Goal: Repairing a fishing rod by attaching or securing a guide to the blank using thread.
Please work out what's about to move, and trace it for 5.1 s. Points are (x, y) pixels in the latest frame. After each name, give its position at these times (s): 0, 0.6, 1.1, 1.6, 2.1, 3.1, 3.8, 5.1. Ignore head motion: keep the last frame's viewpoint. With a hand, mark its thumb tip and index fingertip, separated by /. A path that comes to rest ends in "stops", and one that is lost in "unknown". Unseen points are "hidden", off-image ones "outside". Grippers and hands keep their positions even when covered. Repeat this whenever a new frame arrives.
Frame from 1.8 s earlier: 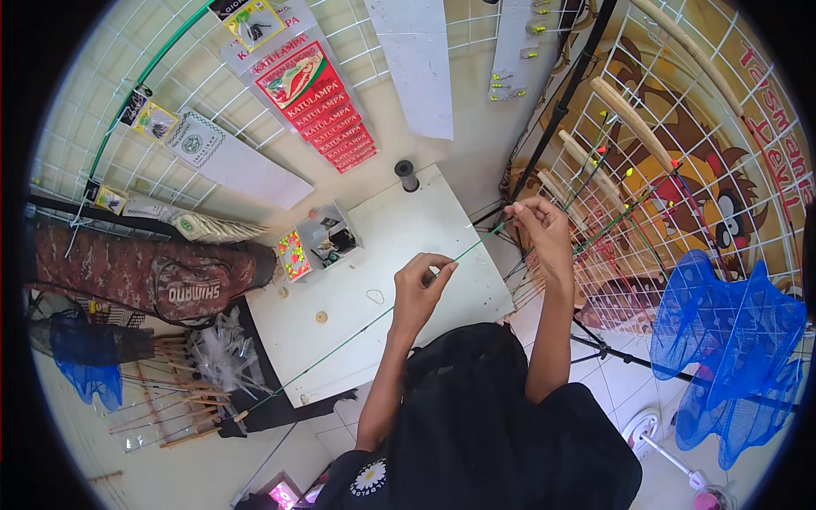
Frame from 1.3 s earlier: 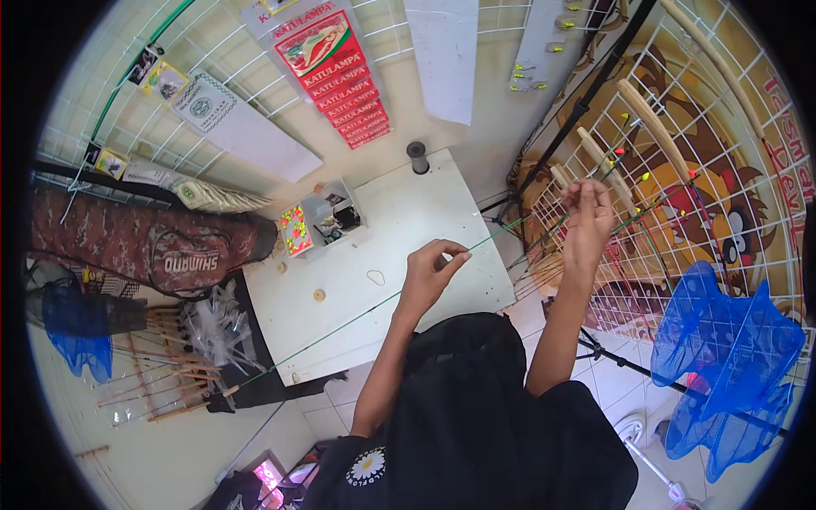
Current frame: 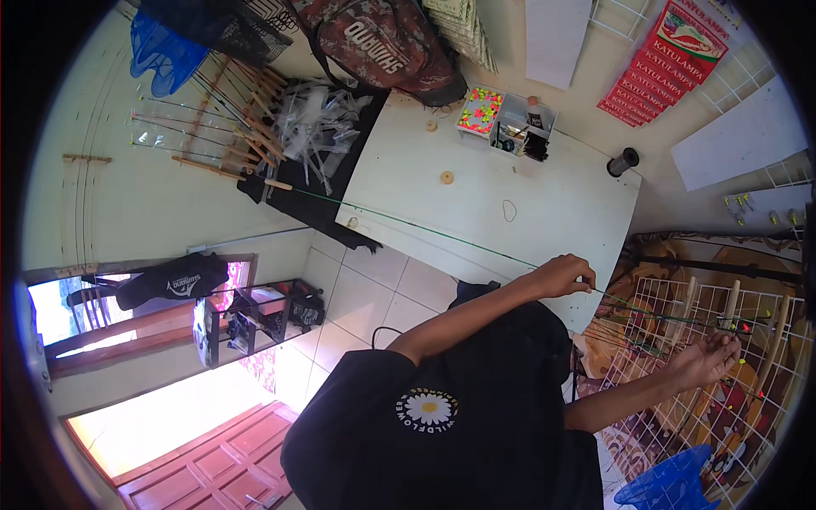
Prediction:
left hand: (589, 293)/(589, 289) (580, 294)/(581, 290) (580, 295)/(580, 291) (575, 292)/(576, 289) (552, 276)/(555, 272) (461, 164)/(459, 154) (469, 124)/(470, 114) (543, 220)/(542, 223)
right hand: (732, 346)/(732, 342) (733, 353)/(733, 347) (751, 377)/(751, 373) (700, 325)/(698, 321) (573, 277)/(572, 275) (556, 280)/(560, 278) (563, 278)/(566, 279) (579, 267)/(581, 264)

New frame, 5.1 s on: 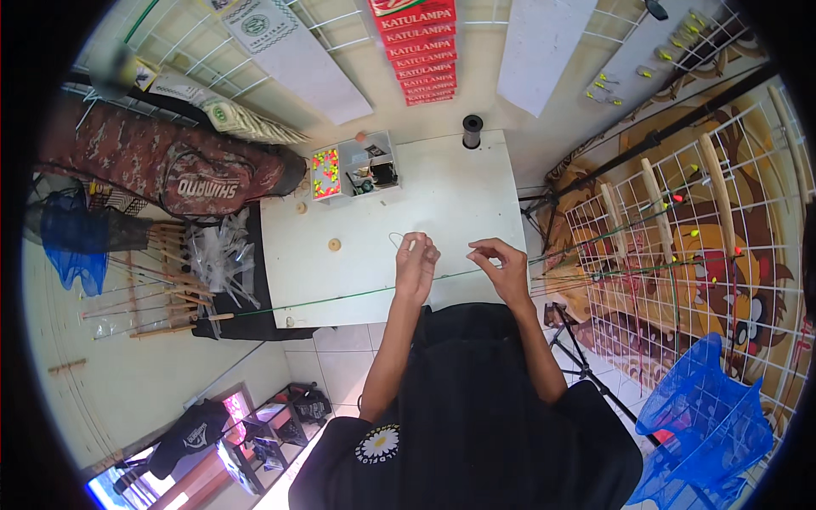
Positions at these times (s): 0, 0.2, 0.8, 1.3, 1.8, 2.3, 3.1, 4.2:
small red-orange float bead: hidden (453, 252) (470, 258) hidden hidden hidden hidden hidden
left hand: (420, 235)/(421, 237) (444, 245)/(442, 247) (461, 257)/(464, 252) (352, 192)/(352, 191) (325, 172)/(323, 165) (327, 165)/(324, 162) (454, 235)/(455, 230) (485, 254)/(486, 248)
right hand: (473, 255)/(474, 251) (478, 257)/(480, 254) (486, 263)/(486, 253) (491, 260)/(493, 254) (489, 239)/(491, 235) unknown

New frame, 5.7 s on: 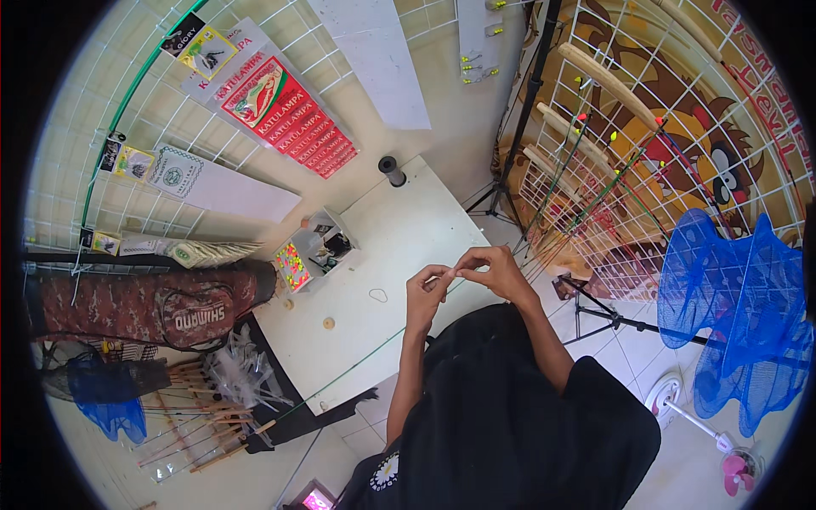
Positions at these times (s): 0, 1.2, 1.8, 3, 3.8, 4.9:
small yellow float bead: hidden (459, 262) (461, 252) hidden (445, 269) (443, 267)
left hand: (452, 272)/(453, 273) (425, 256)/(428, 259) (415, 242)/(421, 240) (452, 240)/(453, 245) (452, 239)/(461, 239) (454, 244)/(455, 237)
right hand: (460, 272)/(461, 267) (464, 266)/(462, 259) (469, 255)/(467, 249) (472, 257)/(471, 253) (475, 250)/(470, 242) (474, 246)/(476, 240)

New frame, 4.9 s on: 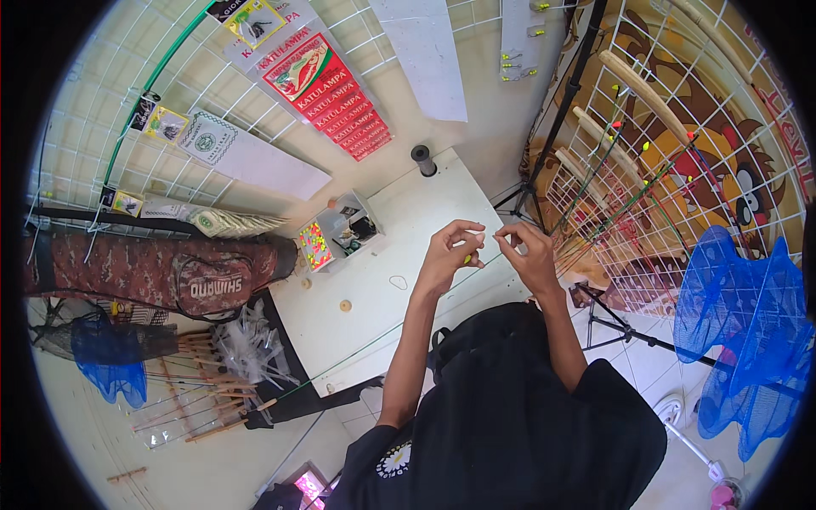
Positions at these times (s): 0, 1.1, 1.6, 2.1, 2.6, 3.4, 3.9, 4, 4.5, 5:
small yellow float bead: (468, 259) hidden (472, 265) (487, 248) (501, 232) (520, 241) hidden hidden hidden hidden
left hand: (482, 237)/(482, 230) (482, 234)/(483, 232) (487, 232)/(493, 232) (484, 224)/(485, 230) (479, 215)/(479, 220) (486, 220)/(484, 227) (481, 227)/(480, 235) (481, 229)/(480, 236) (477, 225)/(475, 233) (462, 221)/(462, 228)
right hand: (501, 241)/(503, 235) (502, 241)/(503, 237) (501, 245)/(505, 239) (502, 240)/(503, 232) (511, 235)/(512, 232) (523, 238)/(521, 237) (536, 241)/(532, 240) (538, 240)/(534, 240) (548, 237)/(539, 236) (542, 238)/(537, 231)

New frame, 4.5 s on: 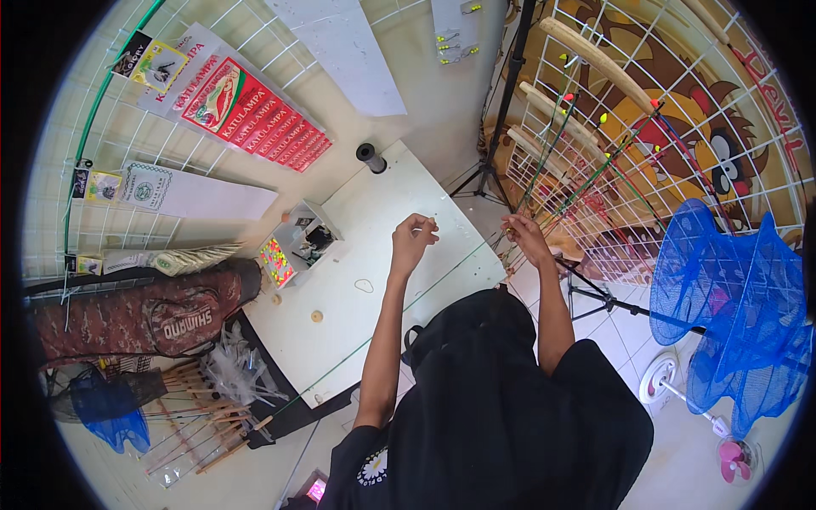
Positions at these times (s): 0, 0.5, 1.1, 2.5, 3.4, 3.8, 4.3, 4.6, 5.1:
left hand: (433, 219)/(432, 226) (416, 216)/(418, 224) (343, 226)/(351, 223) (432, 211)/(436, 223) (427, 214)/(432, 223) (433, 216)/(435, 226) (434, 206)/(436, 218) (450, 223)/(445, 220) (445, 219)/(441, 217)
right hand: (511, 219)/(502, 219) (504, 221)/(499, 214) (465, 228)/(464, 221) (449, 233)/(449, 221) (452, 240)/(448, 239) (451, 238)/(452, 234) (451, 222)/(458, 215) (451, 224)/(463, 217) (451, 223)/(451, 214)

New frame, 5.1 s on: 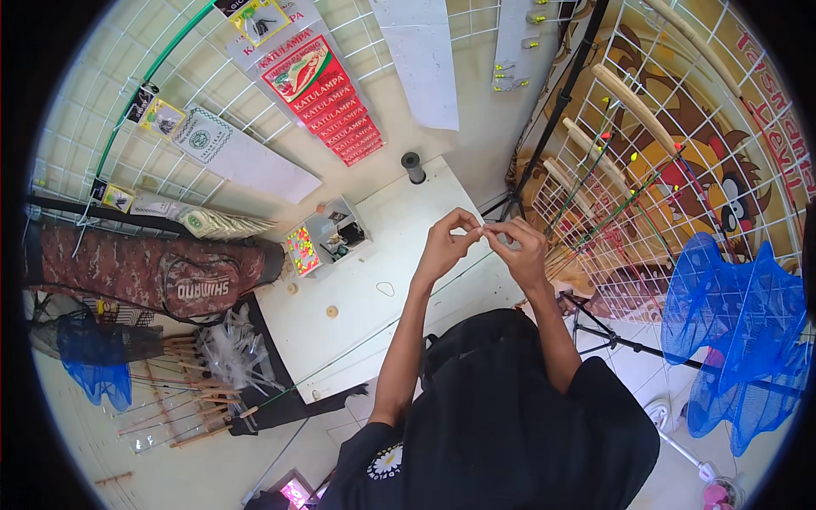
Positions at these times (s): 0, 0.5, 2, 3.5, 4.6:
left hand: (482, 232)/(478, 230) (478, 233)/(476, 226) (487, 221)/(480, 204) (459, 202)/(455, 188) (459, 214)/(459, 201)
right hand: (488, 235)/(490, 227) (492, 235)/(492, 229) (495, 227)/(498, 222) (507, 233)/(506, 230) (516, 240)/(513, 239)

